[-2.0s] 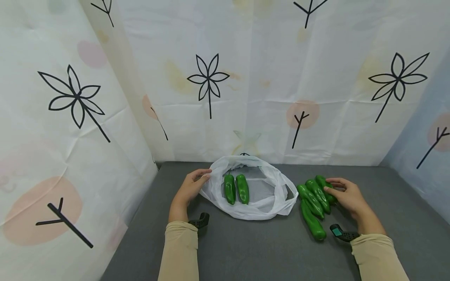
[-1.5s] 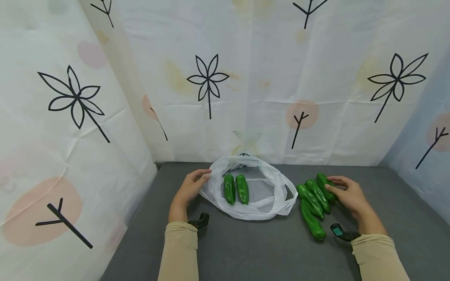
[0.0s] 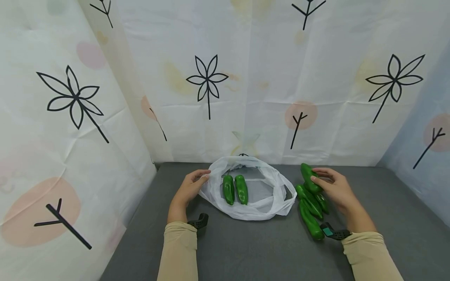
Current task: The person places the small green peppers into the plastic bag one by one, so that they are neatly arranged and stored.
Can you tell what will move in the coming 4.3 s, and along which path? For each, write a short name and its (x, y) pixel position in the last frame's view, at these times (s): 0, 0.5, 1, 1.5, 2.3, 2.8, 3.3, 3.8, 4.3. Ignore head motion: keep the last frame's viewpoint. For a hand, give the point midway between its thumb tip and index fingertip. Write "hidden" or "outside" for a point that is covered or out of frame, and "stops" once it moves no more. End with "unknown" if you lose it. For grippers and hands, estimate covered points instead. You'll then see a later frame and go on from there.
small green pepper: (310, 178) (303, 177) (296, 179) (289, 181) (280, 183) (266, 187) (259, 182) (252, 182) (251, 186)
right hand: (312, 173) (306, 173) (298, 173) (291, 176) (281, 179) (267, 184) (259, 178) (251, 178) (251, 182)

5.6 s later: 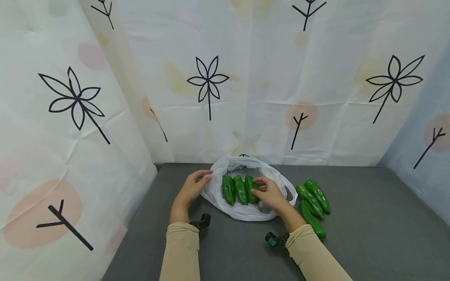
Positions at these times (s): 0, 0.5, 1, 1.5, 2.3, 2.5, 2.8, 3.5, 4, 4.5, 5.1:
right hand: (252, 186) (251, 187) (253, 183) (266, 174) (308, 178) (313, 184) (318, 188) (316, 193) stops

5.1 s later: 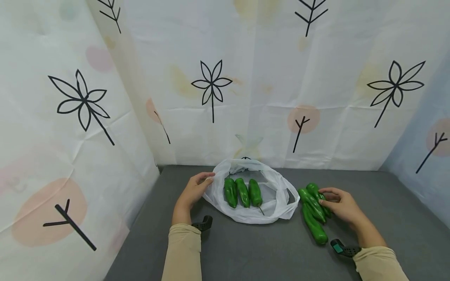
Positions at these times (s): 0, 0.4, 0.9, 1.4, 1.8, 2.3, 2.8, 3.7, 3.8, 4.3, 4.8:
small green pepper: (319, 198) (319, 198) (320, 197) (320, 192) (318, 187) (314, 185) (309, 185) (288, 181) (284, 181) (267, 183) (265, 184)
right hand: (319, 197) (319, 197) (321, 194) (323, 188) (321, 185) (317, 183) (312, 181) (290, 179) (286, 178) (269, 180) (266, 182)

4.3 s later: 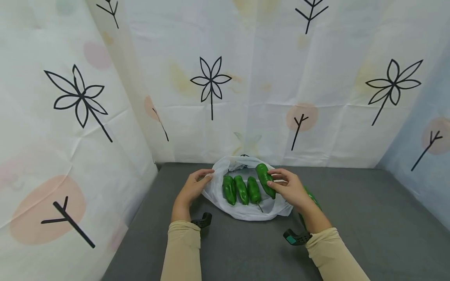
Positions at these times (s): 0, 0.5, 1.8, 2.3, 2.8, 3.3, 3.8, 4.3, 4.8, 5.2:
right hand: (268, 178) (265, 179) (264, 183) (265, 185) (267, 184) (262, 190) (262, 191) (265, 186) (282, 177) (293, 176)

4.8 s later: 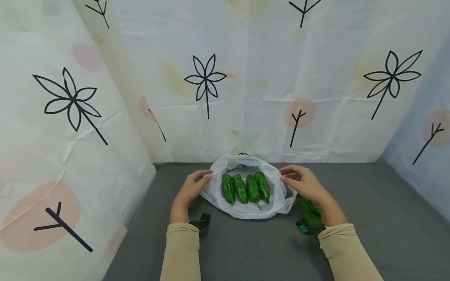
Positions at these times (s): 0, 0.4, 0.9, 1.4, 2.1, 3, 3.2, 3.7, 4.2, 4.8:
small green pepper: (309, 203) (309, 203) (309, 203) (309, 203) (309, 203) (310, 199) (310, 199) (310, 197) (312, 195) (312, 192)
right hand: (280, 175) (291, 174) (301, 175) (304, 180) (304, 186) (301, 189) (301, 189) (303, 187) (306, 183) (307, 179)

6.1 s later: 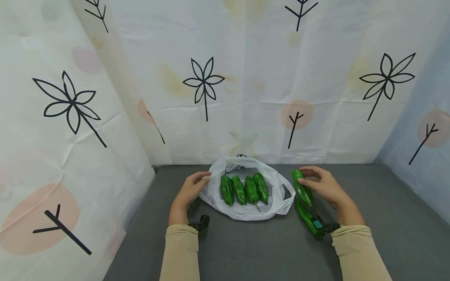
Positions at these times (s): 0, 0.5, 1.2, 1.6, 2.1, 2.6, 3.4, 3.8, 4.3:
small green pepper: (302, 188) (299, 186) (291, 185) (285, 184) (273, 185) (257, 183) (242, 184) (239, 184) (236, 184)
right hand: (299, 175) (296, 173) (289, 171) (284, 171) (271, 172) (255, 170) (242, 170) (238, 171) (235, 171)

